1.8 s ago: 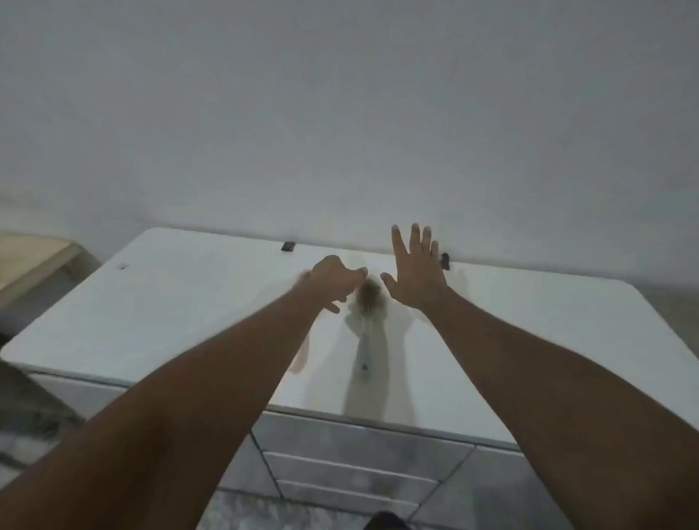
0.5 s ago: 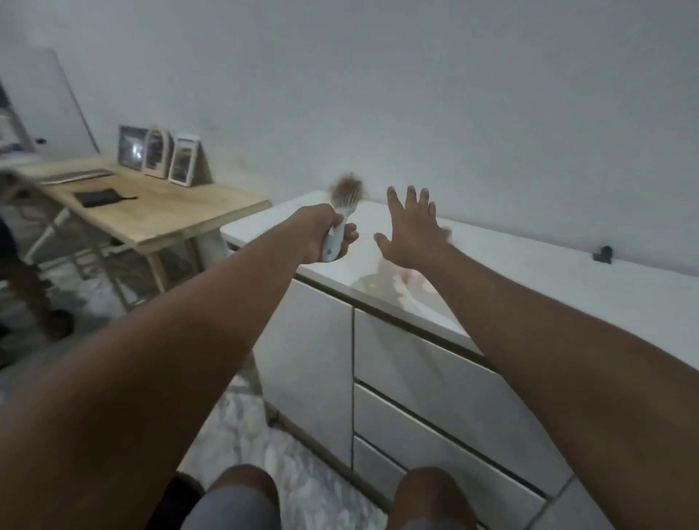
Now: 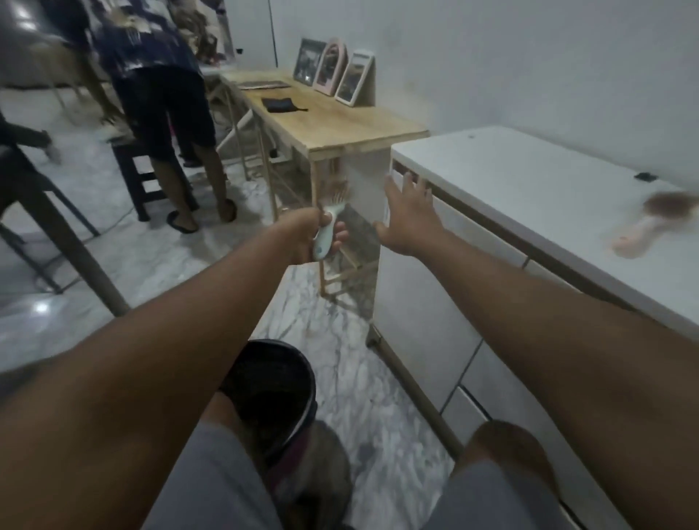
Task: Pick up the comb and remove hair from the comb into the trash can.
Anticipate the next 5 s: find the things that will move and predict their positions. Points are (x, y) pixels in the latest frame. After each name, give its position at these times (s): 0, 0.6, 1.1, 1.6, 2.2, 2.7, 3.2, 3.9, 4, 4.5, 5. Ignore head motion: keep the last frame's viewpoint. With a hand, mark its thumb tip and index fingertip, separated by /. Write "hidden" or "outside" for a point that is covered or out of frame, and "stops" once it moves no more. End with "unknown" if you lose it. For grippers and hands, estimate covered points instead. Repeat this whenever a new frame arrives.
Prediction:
mint green hairbrush: (329, 220) (224, 327) (242, 360) (229, 394) (230, 402) (235, 399) (232, 404) (232, 397) (235, 395) (229, 397) (221, 410)
left hand: (331, 221)/(344, 228) (230, 328)/(237, 336) (242, 365)/(253, 369) (232, 403)/(241, 404) (235, 411)/(238, 409) (238, 405)/(246, 405) (234, 410)/(238, 408) (235, 403)/(239, 403) (236, 403)/(241, 401) (228, 407)/(237, 402) (224, 415)/(230, 414)
right hand: (374, 220)/(391, 173) (265, 319)/(278, 282) (272, 340)/(280, 312) (248, 371)/(252, 354) (260, 358)/(257, 361) (267, 384)/(277, 366) (265, 352)/(264, 360) (243, 371)/(261, 354) (235, 377)/(240, 376) (259, 336)/(260, 349) (271, 325)/(272, 335)

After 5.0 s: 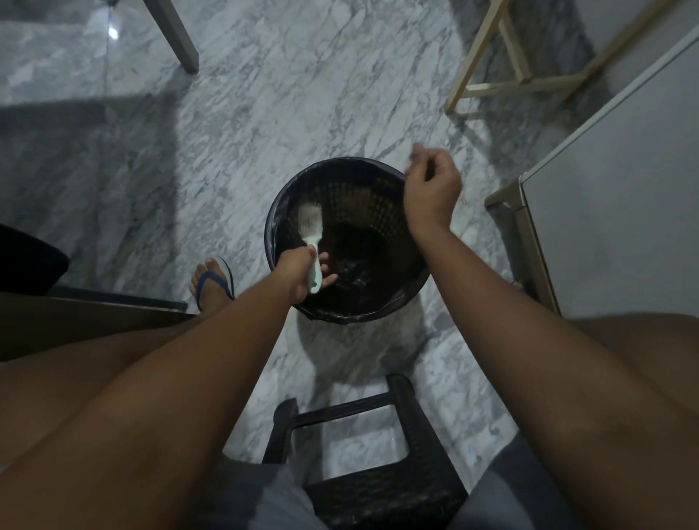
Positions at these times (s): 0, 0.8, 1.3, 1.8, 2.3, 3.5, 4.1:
mint green hairbrush: (313, 247) (318, 222) (328, 232) (336, 236) (317, 249) (331, 240) (321, 242)
left hand: (316, 254)/(322, 252) (314, 233)/(326, 231) (322, 245)/(333, 237) (329, 250)/(341, 251) (316, 261)/(325, 260) (325, 253)/(335, 247) (318, 254)/(328, 253)
right hand: (419, 150)/(411, 168) (367, 264)/(369, 258) (361, 176)/(347, 206) (397, 176)/(392, 201) (391, 116)/(387, 153) (345, 201)/(359, 186) (392, 169)/(388, 173)

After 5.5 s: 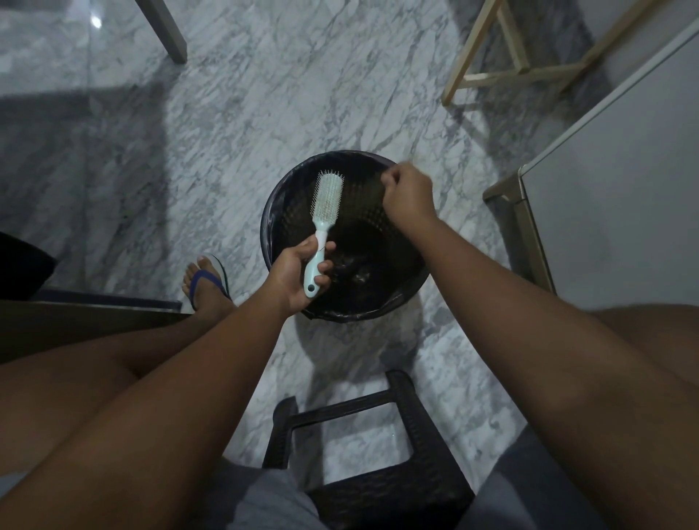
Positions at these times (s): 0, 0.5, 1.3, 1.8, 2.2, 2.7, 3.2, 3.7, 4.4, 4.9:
mint green hairbrush: (321, 233) (329, 229) (318, 227) (332, 227) (316, 236) (309, 229) (324, 228) (321, 235) (336, 233) (324, 230)
left hand: (318, 246)/(328, 237) (326, 239)/(338, 229) (314, 240)/(325, 232) (327, 241)/(340, 231) (312, 250)/(323, 243) (305, 242)/(317, 235) (318, 241)/(331, 240) (318, 248)/(330, 243) (334, 246)/(344, 230) (321, 247)/(333, 234)
right hand: (391, 183)/(390, 187) (327, 218)/(335, 192) (388, 227)/(385, 218) (366, 192)/(361, 187) (398, 123)/(383, 153) (387, 259)/(396, 258) (343, 175)/(345, 191) (381, 131)/(374, 144) (331, 181)/(341, 184) (381, 209)/(378, 212)

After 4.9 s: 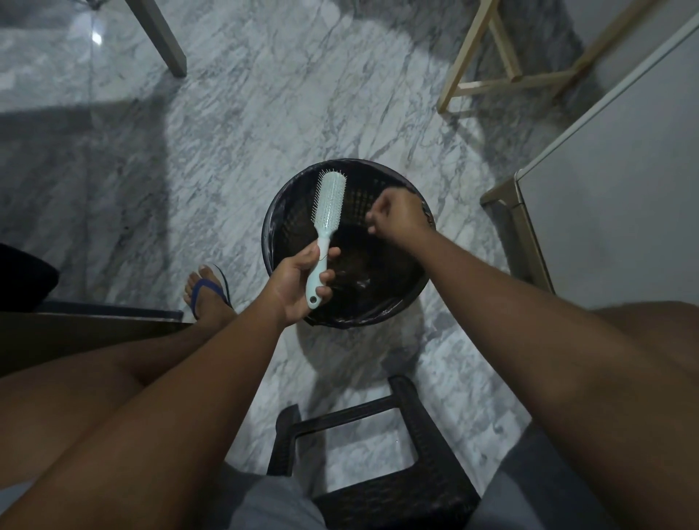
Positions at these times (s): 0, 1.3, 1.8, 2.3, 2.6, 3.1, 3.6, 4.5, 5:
mint green hairbrush: (324, 237) (332, 245) (325, 245) (331, 246) (336, 248) (322, 243) (329, 242) (332, 242) (323, 239)
left hand: (322, 254)/(333, 241) (329, 259)/(340, 247) (322, 259)/(332, 249) (326, 260)/(339, 253) (331, 264)/(347, 262) (317, 256)/(330, 253) (328, 255)/(336, 244) (328, 256)/(339, 243) (321, 252)/(331, 243)
right hand: (381, 216)/(378, 219) (333, 202)/(346, 182) (364, 164)/(362, 169) (350, 193)/(356, 188) (353, 199)/(364, 208) (377, 171)/(379, 191) (337, 213)/(348, 201) (345, 189)/(358, 229) (364, 210)/(370, 192)

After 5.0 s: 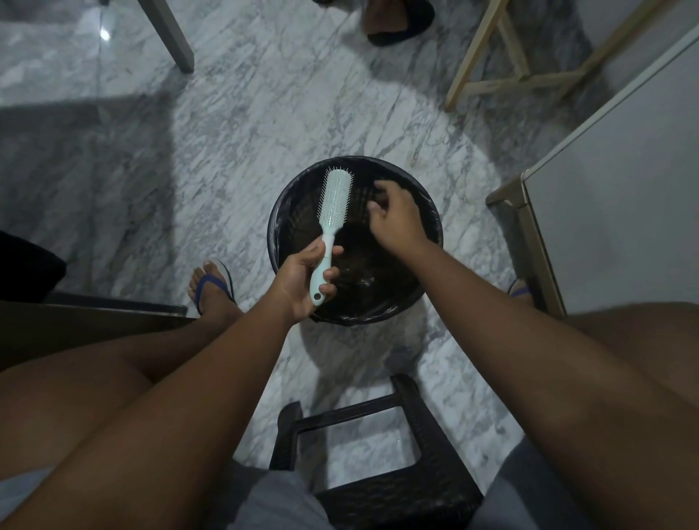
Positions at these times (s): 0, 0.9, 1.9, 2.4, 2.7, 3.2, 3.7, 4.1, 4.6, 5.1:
mint green hairbrush: (329, 235) (341, 236) (341, 241) (340, 232) (341, 232) (331, 234) (336, 241) (335, 241) (345, 247) (339, 240)
left hand: (327, 249)/(336, 239) (337, 253)/(348, 237) (335, 254)/(349, 241) (336, 248)/(347, 235) (338, 248)/(348, 232) (330, 250)/(341, 235) (333, 258)/(346, 244) (332, 260)/(346, 246) (339, 263)/(351, 249) (334, 253)/(345, 240)
right hand: (370, 207)/(377, 190) (363, 156)/(376, 153) (339, 225)/(352, 195) (386, 167)/(387, 175) (350, 209)/(363, 203) (385, 176)/(377, 174) (395, 167)/(388, 171) (375, 181)/(374, 178) (345, 195)/(359, 186) (340, 221)/(362, 176)

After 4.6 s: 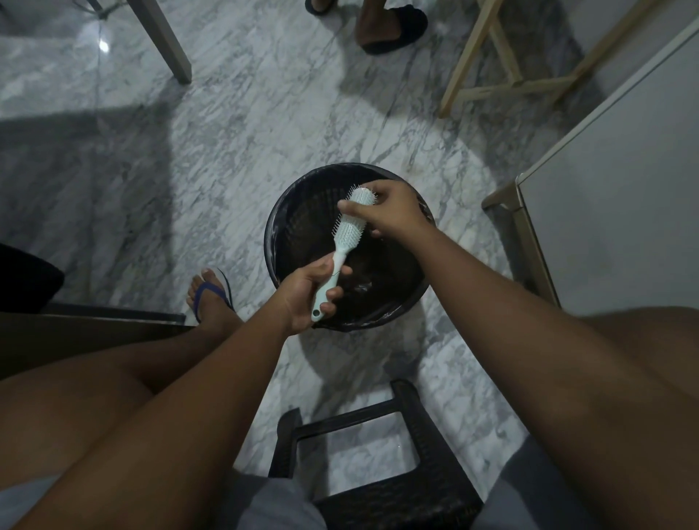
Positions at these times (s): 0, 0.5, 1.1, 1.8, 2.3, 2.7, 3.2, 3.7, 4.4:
mint green hairbrush: (341, 254) (335, 246) (345, 248) (326, 231) (336, 252) (323, 261) (328, 257) (321, 261) (324, 250)
left hand: (335, 269)/(347, 255) (330, 259)/(341, 246) (339, 263)/(351, 250) (323, 246)/(338, 232) (331, 267)/(344, 260) (319, 276)/(333, 272) (321, 276)/(336, 264) (317, 278)/(329, 262) (320, 259)/(334, 255)
right hand: (340, 202)/(354, 193) (335, 228)/(357, 183) (395, 190)/(385, 195) (382, 268)/(383, 275) (392, 168)/(376, 185) (357, 156)/(359, 195) (349, 169)/(335, 201) (351, 181)/(372, 218) (366, 226)/(374, 210)

